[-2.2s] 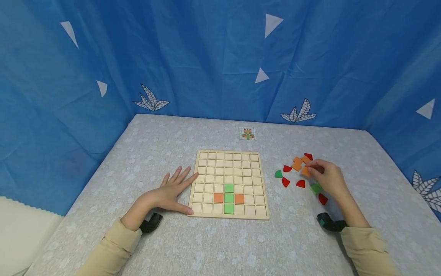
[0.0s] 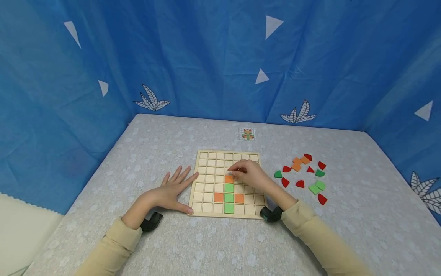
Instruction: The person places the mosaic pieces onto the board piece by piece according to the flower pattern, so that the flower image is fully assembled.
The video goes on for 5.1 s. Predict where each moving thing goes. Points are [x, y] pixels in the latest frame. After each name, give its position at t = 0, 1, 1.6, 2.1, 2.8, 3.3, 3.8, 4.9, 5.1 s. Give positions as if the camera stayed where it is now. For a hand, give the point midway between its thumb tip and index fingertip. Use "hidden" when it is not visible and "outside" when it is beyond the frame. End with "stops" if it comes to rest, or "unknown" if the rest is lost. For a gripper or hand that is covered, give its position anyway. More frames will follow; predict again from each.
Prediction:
orange square tile: [296, 167] [296, 167] [295, 167] [294, 167] [251, 156] [226, 163] [221, 167] stops
right hand: [230, 173] [303, 167] [297, 169] [297, 168] [254, 155] [228, 161] [221, 165] [268, 151] [288, 150]

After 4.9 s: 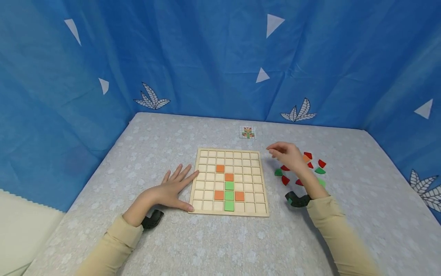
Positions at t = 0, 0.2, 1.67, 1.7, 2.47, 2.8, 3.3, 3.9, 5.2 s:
orange square tile: hidden hidden [274, 154] [271, 154] [230, 165] [229, 169] stops
right hand: [268, 149] [288, 149] [274, 151] [271, 151] [231, 163] [230, 167] [240, 160] [306, 148] [307, 157]

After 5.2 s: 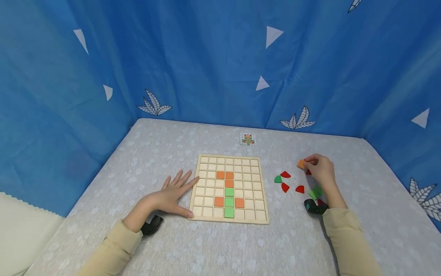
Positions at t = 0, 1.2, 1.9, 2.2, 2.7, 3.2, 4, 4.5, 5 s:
orange square tile: [302, 164] [241, 173] [239, 175] stops
right hand: [307, 163] [244, 171] [241, 173] [241, 173] [247, 173] [292, 172] [316, 194] [315, 195] [310, 188]

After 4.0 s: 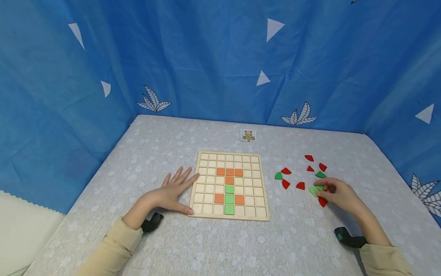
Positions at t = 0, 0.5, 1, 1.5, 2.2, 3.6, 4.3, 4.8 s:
light green square tile: [314, 191] [314, 190] [311, 185] [271, 177] [250, 187] [249, 191] stops
light green square tile: [320, 187] [320, 187] [320, 187] [320, 187] [320, 187] [320, 187] [319, 186] [308, 178]
right hand: [317, 191] [315, 192] [311, 185] [273, 177] [251, 186] [321, 180] [320, 187] [312, 175]

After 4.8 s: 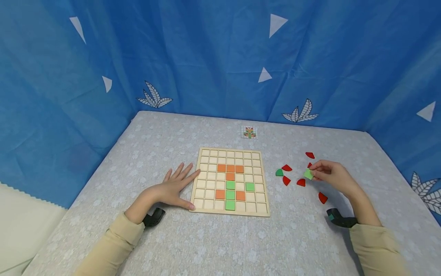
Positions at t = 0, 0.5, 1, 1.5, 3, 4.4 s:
light green square tile: [309, 175] [258, 168] [221, 178] [212, 181] [211, 185] [211, 185]
red quarter-circle tile: [301, 182] [301, 182] [301, 182] [301, 182] [301, 182] [273, 174]
right hand: [312, 172] [262, 166] [221, 175] [211, 180] [295, 173] [277, 173]

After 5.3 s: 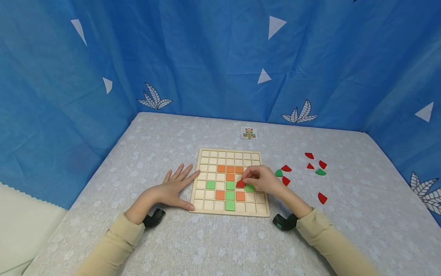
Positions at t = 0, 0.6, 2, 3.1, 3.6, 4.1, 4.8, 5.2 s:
red quarter-circle tile: [286, 181] [286, 181] [284, 179] [257, 192] [250, 196] stops
right hand: [242, 181] [242, 185] [285, 183] [260, 191] [252, 196] [252, 195] [304, 183] [321, 199]

